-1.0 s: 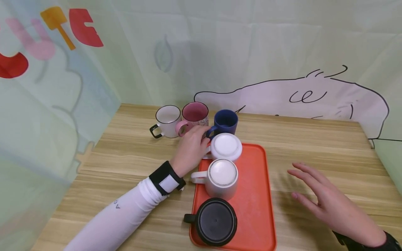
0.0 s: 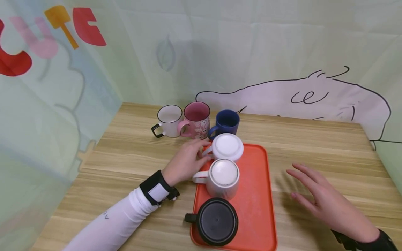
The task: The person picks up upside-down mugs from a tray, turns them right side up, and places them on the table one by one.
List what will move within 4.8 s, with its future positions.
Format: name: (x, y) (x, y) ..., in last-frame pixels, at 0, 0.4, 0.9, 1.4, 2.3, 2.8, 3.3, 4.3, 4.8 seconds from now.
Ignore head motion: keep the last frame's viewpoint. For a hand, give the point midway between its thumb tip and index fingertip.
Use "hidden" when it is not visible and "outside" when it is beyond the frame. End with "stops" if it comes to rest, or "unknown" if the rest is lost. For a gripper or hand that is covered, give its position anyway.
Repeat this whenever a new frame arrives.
short smooth white mug: (227, 147) (227, 147) (228, 147) (228, 147) (233, 143) (237, 130) (243, 118) (252, 111) (252, 112)
left hand: (205, 151) (205, 150) (205, 151) (205, 151) (209, 145) (212, 136) (216, 130) (232, 131) (233, 133)
right hand: (278, 182) (277, 183) (274, 183) (274, 183) (271, 181) (266, 167) (255, 149) (242, 134) (243, 135)

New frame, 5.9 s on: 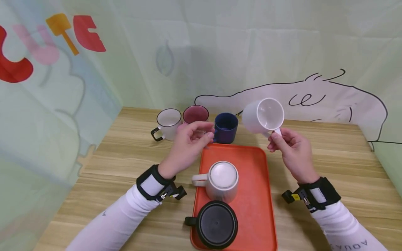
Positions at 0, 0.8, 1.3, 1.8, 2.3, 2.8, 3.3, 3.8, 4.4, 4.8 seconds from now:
short smooth white mug: (263, 116) (260, 124) (254, 128) (251, 129) (249, 130) (249, 130) (249, 130) (252, 128) stops
left hand: (205, 131) (193, 142) (184, 148) (179, 154) (175, 158) unknown
right hand: (262, 134) (261, 135) (257, 136) (256, 137) (255, 137) (255, 136) (257, 135) (262, 132) (270, 135) (271, 143)

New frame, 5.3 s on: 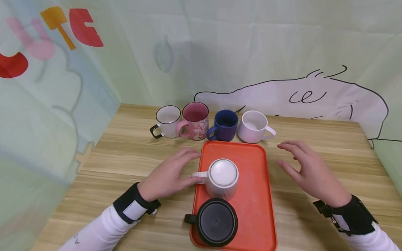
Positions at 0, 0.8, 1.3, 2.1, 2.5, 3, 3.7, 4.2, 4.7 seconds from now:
tall ribbed off-white mug: (222, 178) (222, 179) (222, 177) (229, 156) (235, 143) (244, 133) (248, 130) stops
left hand: (196, 167) (200, 177) (200, 176) (202, 157) (206, 148) (213, 142) (220, 141) stops
right hand: (269, 155) (267, 176) (264, 179) (260, 173) (251, 168) (237, 161) (232, 149) (231, 148) (232, 151)

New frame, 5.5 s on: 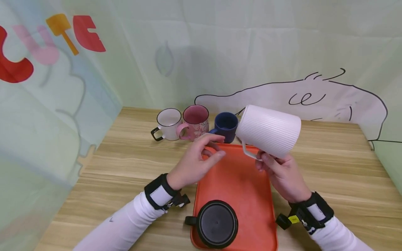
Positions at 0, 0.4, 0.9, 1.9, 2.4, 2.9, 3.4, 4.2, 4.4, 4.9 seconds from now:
tall ribbed off-white mug: (268, 131) (287, 128) (304, 119) (306, 113) (298, 119) (291, 124) (288, 126) stops
left hand: (217, 146) (205, 147) (192, 149) (180, 155) (177, 157) (175, 158) (174, 160) stops
right hand: (252, 153) (272, 152) (297, 142) (307, 135) (302, 135) (295, 136) (292, 137) (291, 138) (292, 138) (295, 137)

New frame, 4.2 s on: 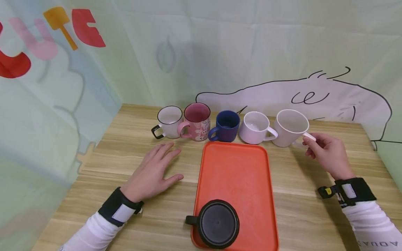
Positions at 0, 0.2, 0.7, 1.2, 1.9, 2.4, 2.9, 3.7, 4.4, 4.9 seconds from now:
black textured mug: (219, 224) (219, 224) (219, 224) (219, 224) (219, 224) (219, 224) (219, 224) (218, 223) (219, 212) (217, 187)
left hand: (175, 163) (175, 163) (175, 162) (176, 163) (184, 186) (189, 209) (190, 215) (192, 222) (193, 211) (192, 191)
right hand: (294, 138) (294, 138) (297, 136) (306, 136) (293, 151) (278, 170) (265, 185) (253, 202) (253, 204) (254, 199)

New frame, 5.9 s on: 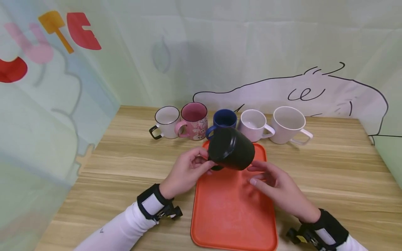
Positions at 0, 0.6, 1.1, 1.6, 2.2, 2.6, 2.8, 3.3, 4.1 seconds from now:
black textured mug: (231, 149) (238, 141) (238, 140) (242, 138) (254, 138) (274, 131) (289, 126) (321, 114) (341, 111)
left hand: (205, 162) (217, 160) (220, 161) (221, 160) (205, 154) (195, 152) (190, 150) (184, 150) (176, 157)
right hand: (242, 171) (228, 164) (230, 160) (233, 160) (246, 159) (265, 152) (279, 147) (309, 136) (340, 128)

